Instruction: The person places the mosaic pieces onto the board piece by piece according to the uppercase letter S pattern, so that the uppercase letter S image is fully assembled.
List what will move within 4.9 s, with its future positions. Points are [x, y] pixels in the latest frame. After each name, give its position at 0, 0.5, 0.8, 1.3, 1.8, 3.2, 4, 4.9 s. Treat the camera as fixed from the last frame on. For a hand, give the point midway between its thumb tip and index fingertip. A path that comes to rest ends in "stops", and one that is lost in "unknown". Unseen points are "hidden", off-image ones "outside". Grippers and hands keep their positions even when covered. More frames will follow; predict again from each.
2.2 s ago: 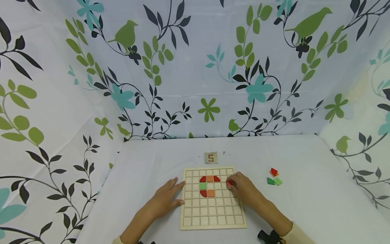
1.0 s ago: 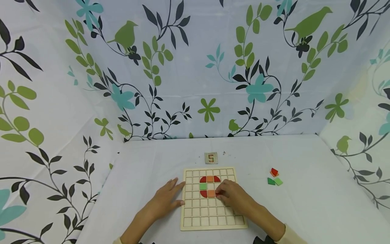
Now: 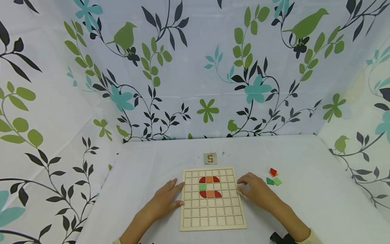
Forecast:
light green square mosaic piece: [277, 181] [277, 181] [277, 181] [276, 180] [274, 179] [217, 202] stops
right hand: [235, 186] [273, 181] [274, 181] [272, 181] [269, 180] [216, 205] [224, 196] [260, 185]

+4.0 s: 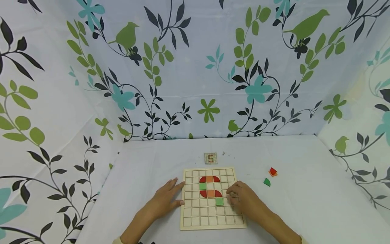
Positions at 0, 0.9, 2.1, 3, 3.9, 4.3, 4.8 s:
dark green quarter-circle mosaic piece: [267, 182] [265, 183] [246, 192] [220, 211] stops
right hand: [224, 196] [260, 185] [239, 193] [215, 211] [217, 211] [243, 186] [270, 177]

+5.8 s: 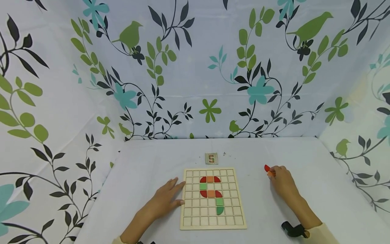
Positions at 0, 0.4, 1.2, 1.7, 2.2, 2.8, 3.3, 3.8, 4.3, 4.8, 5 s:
orange square mosaic piece: [270, 174] [262, 175] [221, 198] [213, 212] stops
right hand: [266, 174] [256, 176] [215, 199] [208, 216] [208, 215] [207, 214] [220, 197] [259, 167] stops

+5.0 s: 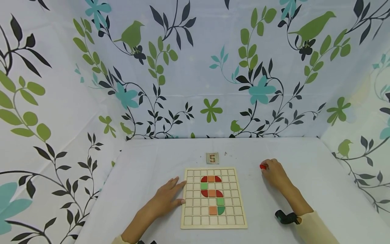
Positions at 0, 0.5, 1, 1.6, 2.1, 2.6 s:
red quarter-circle mosaic piece: [263, 167] [252, 167] [224, 180] [203, 207] stops
right hand: [259, 168] [247, 169] [219, 182] [198, 208] [199, 212] [199, 211]

